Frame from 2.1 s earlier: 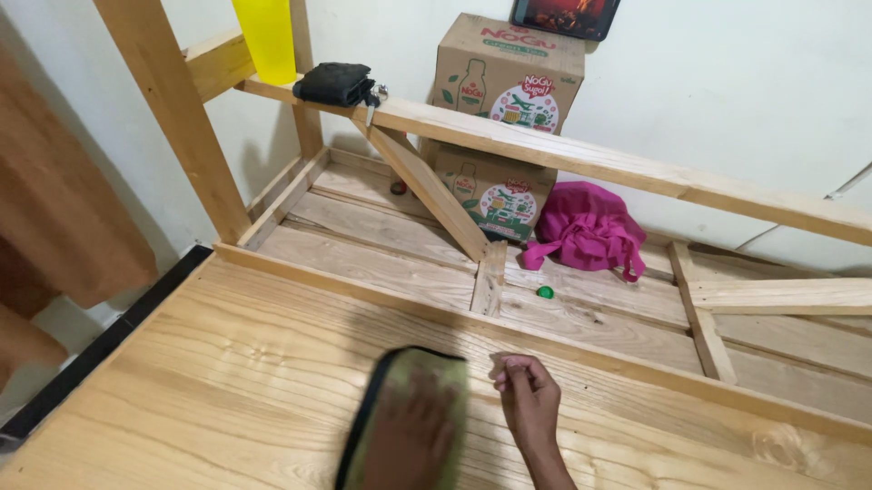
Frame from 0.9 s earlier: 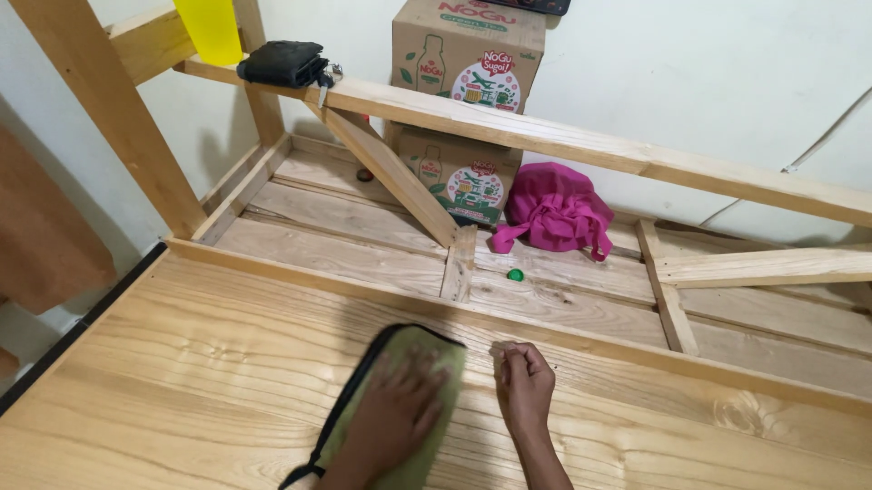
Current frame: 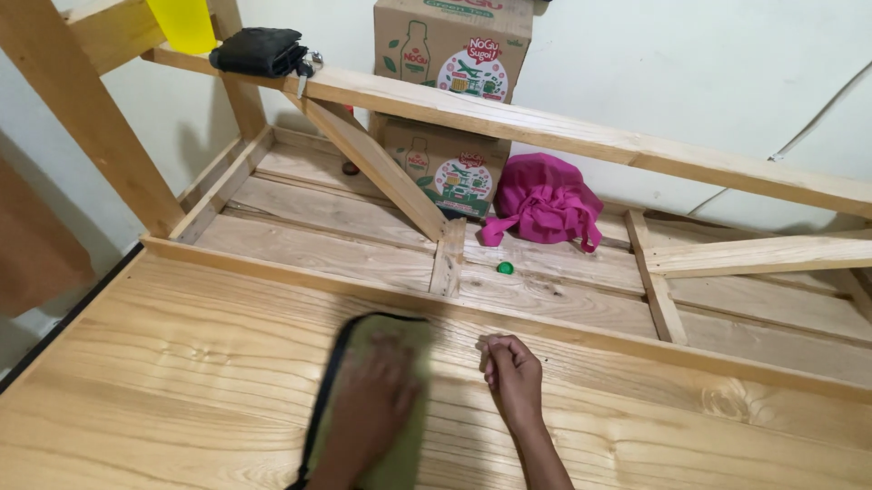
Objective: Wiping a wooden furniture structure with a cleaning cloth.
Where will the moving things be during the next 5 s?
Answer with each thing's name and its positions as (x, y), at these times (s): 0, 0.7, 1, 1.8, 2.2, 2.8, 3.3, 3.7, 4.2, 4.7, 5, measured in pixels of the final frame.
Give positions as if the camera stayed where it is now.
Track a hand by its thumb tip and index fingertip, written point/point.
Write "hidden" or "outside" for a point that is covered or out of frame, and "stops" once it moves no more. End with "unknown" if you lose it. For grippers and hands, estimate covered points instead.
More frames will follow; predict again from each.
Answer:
green cleaning cloth with black trim: (368, 406) (371, 405) (324, 391) (321, 389) (385, 409) (370, 412) (336, 394) (391, 411) (306, 391) (259, 395) (256, 414)
left hand: (415, 387)/(408, 347) (420, 395)/(416, 354) (361, 360)/(349, 328) (356, 358)/(344, 325) (430, 409)/(434, 371) (425, 402)/(420, 375) (371, 362)/(355, 327) (443, 411)/(442, 365) (347, 361)/(333, 322) (300, 360)/(281, 324) (305, 380)/(286, 341)
right hand: (494, 339)/(482, 347) (470, 350)/(470, 356) (468, 350)/(470, 358) (473, 350)/(472, 357) (482, 349)/(476, 353) (483, 350)/(476, 352) (482, 351)/(475, 354) (487, 346)/(476, 351) (455, 358)/(452, 362) (371, 319)/(365, 332) (373, 319)/(365, 335)

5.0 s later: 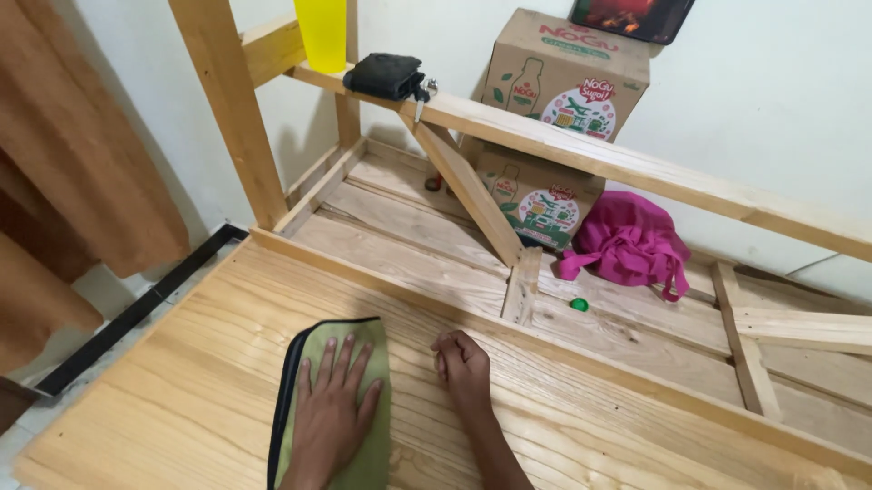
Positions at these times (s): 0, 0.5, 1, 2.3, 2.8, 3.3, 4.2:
green cleaning cloth with black trim: (331, 408) (332, 387) (324, 388) (368, 419) (310, 369) (433, 436) (510, 450)
left hand: (378, 384)/(365, 343) (374, 361)/(361, 325) (369, 362)/(358, 324) (415, 401)/(406, 358) (354, 347)/(344, 311) (478, 446)/(477, 397) (478, 366)/(480, 349)
right hand: (444, 336)/(434, 351) (444, 338)/(434, 352) (442, 339)/(433, 351) (484, 329)/(474, 340) (517, 340)/(506, 341) (559, 353)/(546, 363) (535, 422)/(537, 416)

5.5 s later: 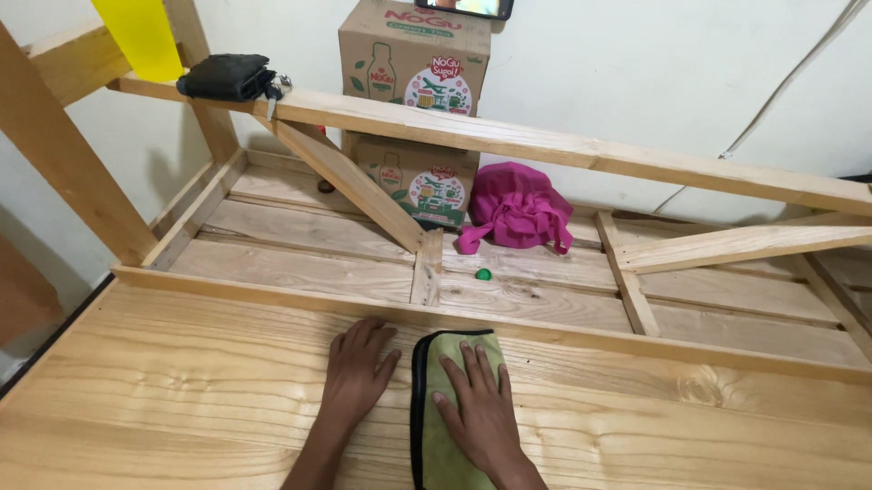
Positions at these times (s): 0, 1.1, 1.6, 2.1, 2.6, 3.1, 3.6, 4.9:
green cleaning cloth with black trim: (461, 412) (460, 411) (506, 426) (484, 430) (505, 430) (541, 441) (569, 438) (621, 456)
left hand: (397, 353)/(392, 330) (396, 354)/(391, 331) (398, 354)/(393, 332) (401, 354)/(399, 339) (428, 374)/(427, 356) (479, 389)/(470, 365) (512, 384)/(507, 357) (541, 373)/(528, 355)
right hand: (437, 396)/(446, 356) (430, 402)/(438, 355) (475, 418)/(482, 371) (456, 430)/(461, 380) (477, 425)/(482, 378) (511, 422)/(523, 377) (545, 409)/(561, 369) (598, 423)/(621, 391)

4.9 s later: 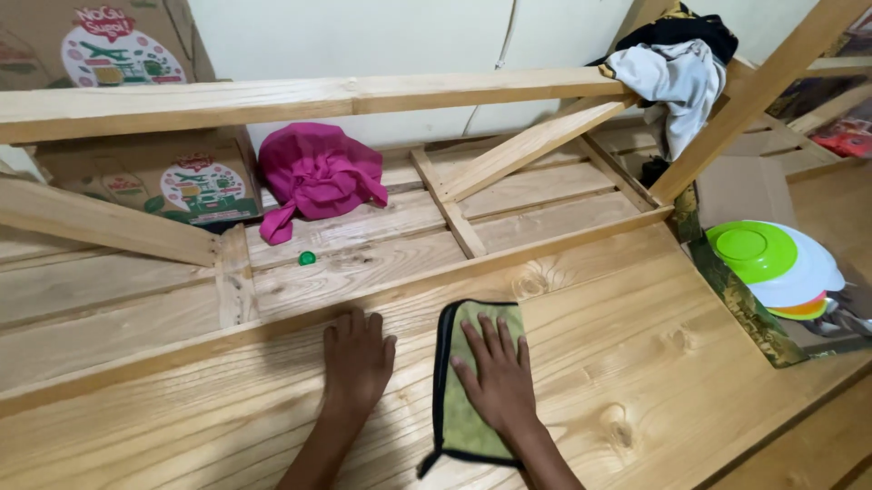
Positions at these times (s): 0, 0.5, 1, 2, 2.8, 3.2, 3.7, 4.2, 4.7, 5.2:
green cleaning cloth with black trim: (481, 381) (498, 352) (525, 346) (501, 402) (502, 398) (446, 387) (439, 379) (419, 413) (371, 436) (349, 434)
left hand: (393, 339)/(377, 326) (414, 347)/(402, 320) (414, 347)/(402, 321) (403, 357)/(395, 325) (398, 389)/(393, 349) (346, 412)/(338, 360) (289, 403)/(280, 372) (272, 400)/(270, 385) (264, 400)/(264, 384) (256, 402)/(261, 384)
right hand: (456, 361)/(469, 322) (474, 328)/(490, 293) (505, 320)/(523, 288) (471, 382)/(482, 338) (475, 379)/(484, 336) (419, 371)/(425, 326) (411, 362)/(420, 319) (386, 405)/(388, 354) (337, 437)/(337, 381) (314, 433)/(315, 376)

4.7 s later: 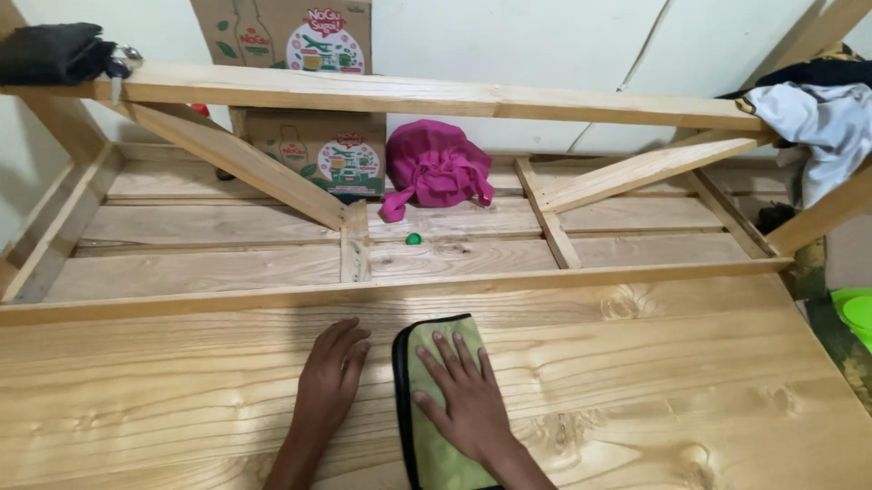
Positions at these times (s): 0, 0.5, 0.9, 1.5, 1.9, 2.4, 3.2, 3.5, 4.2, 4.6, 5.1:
green cleaning cloth with black trim: (447, 403) (428, 396) (438, 376) (404, 392) (377, 398) (395, 397) (371, 396) (358, 400) (344, 406) (303, 395) (306, 397)
left hand: (364, 347)/(365, 334) (359, 346)/(362, 334) (358, 345)/(360, 335) (432, 365)/(419, 335) (415, 366)/(398, 326) (438, 369)/(427, 328) (422, 373)/(405, 334) (408, 378)/(393, 340) (396, 384)/(379, 338) (348, 358)/(324, 320) (352, 360)/(329, 317)
right hand: (417, 396)/(423, 347) (398, 387)/(405, 339) (410, 354)/(422, 315) (493, 314)/(484, 309) (491, 316)/(479, 317) (488, 319)/(477, 320) (485, 322)/(473, 321) (485, 322)/(473, 321) (427, 307)/(418, 311) (421, 315)/(410, 323) (420, 316)/(410, 321)

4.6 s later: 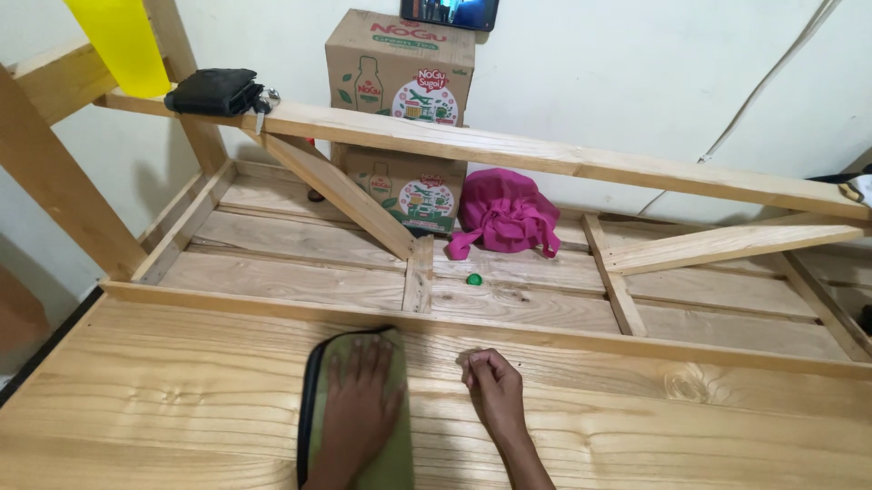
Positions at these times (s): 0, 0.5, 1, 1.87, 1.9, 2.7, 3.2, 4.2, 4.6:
green cleaning cloth with black trim: (356, 414) (359, 416) (379, 442) (359, 443) (358, 441) (354, 435) (328, 445) (260, 440) (267, 452)
left hand: (401, 386)/(385, 345) (405, 388)/(390, 343) (434, 442)/(421, 391) (414, 435)/(401, 381) (413, 431)/(400, 377) (408, 417)/(392, 364) (384, 428)/(368, 379) (312, 397)/(290, 355) (316, 403)/(289, 363)
right hand: (476, 357)/(464, 362) (475, 357)/(464, 360) (473, 358)/(465, 366) (473, 360)/(463, 367) (473, 360)/(463, 367) (469, 362)/(460, 367) (461, 365)/(457, 370) (382, 367)/(378, 373) (379, 365)/(375, 370)

